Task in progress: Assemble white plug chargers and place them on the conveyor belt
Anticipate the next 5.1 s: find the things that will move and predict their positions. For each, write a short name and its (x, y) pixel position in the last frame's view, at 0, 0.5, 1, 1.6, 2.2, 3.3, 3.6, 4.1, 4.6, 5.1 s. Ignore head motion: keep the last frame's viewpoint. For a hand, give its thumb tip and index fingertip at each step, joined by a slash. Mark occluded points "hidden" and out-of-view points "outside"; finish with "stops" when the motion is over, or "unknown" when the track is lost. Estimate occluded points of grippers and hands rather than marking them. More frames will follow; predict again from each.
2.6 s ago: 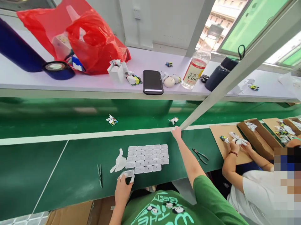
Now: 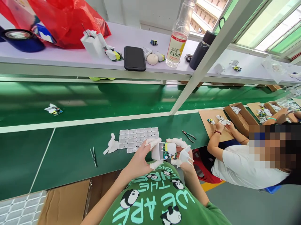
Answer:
white plastic charger shell: (158, 151) (156, 157) (153, 156) (156, 156) (168, 154) (166, 145) (166, 144) (166, 141) (184, 134) (170, 135)
circuit board with white plug cap: (172, 151) (170, 153) (169, 155) (169, 154) (164, 153) (165, 142) (165, 141) (165, 138) (185, 129) (170, 131)
left hand: (159, 159)/(161, 140) (159, 163)/(162, 141) (154, 162)/(158, 142) (158, 162)/(160, 141) (163, 160)/(163, 134) (160, 147)/(162, 147) (161, 145)/(163, 146) (164, 139)/(164, 140) (144, 150)/(145, 147) (142, 155)/(143, 151)

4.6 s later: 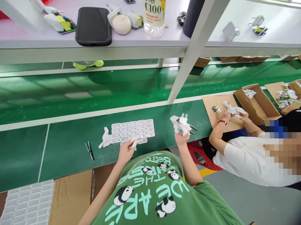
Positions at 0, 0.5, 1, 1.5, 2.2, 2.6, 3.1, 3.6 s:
white plastic charger shell: (182, 126) (168, 127) (166, 128) (141, 158) (140, 139) (148, 94) (137, 96) (137, 96)
circuit board with white plug cap: (184, 120) (168, 123) (166, 122) (132, 149) (139, 131) (147, 89) (134, 90) (134, 90)
left hand: (136, 145)/(138, 141) (134, 151)/(137, 146) (140, 147)/(142, 143) (154, 158)/(148, 132) (144, 149)/(141, 133) (112, 163)/(106, 152) (117, 159)/(115, 152) (124, 153)/(122, 152)
right hand: (172, 129)/(172, 126) (172, 133)/(172, 127) (166, 131)/(168, 128) (156, 149)/(148, 141) (154, 135)/(156, 127) (153, 99)/(156, 96) (162, 118)/(165, 114) (169, 138)/(170, 131)

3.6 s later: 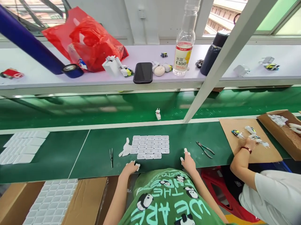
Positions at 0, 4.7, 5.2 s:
right hand: (183, 158)/(184, 151) (179, 150)/(182, 147) (181, 151)/(185, 148)

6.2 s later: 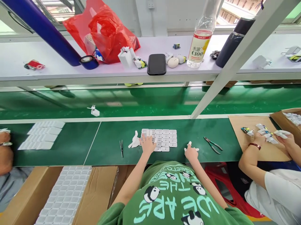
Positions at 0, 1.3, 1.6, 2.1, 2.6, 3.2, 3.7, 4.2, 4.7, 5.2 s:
right hand: (187, 149)/(190, 143) (161, 143)/(163, 139) (160, 144)/(163, 139) (161, 143)/(163, 139) stops

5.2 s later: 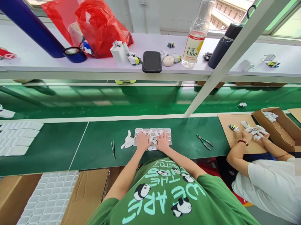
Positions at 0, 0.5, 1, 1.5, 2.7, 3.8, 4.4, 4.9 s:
left hand: (149, 140)/(149, 136) (149, 140)/(149, 136) (149, 140)/(149, 135) (149, 140)/(148, 135) (140, 150)/(143, 139) (135, 150)/(139, 139) (135, 145)/(141, 137) (135, 145)/(141, 136)
right hand: (154, 142)/(156, 135) (155, 142)/(156, 134) (154, 142)/(156, 135) (156, 148)/(157, 137) (164, 149)/(162, 137) (170, 145)/(166, 137) stops

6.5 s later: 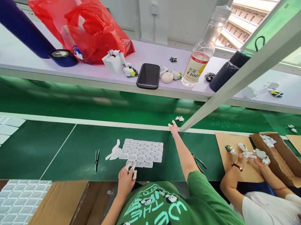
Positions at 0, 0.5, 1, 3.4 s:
white plastic charger shell: (131, 165) (130, 164) (130, 166) (149, 193)
circuit board with white plug cap: (180, 119) (175, 127) (170, 136) (172, 200)
left hand: (132, 174)/(134, 171) (129, 176)/(130, 171) (132, 171)/(130, 167) (146, 186)/(160, 176)

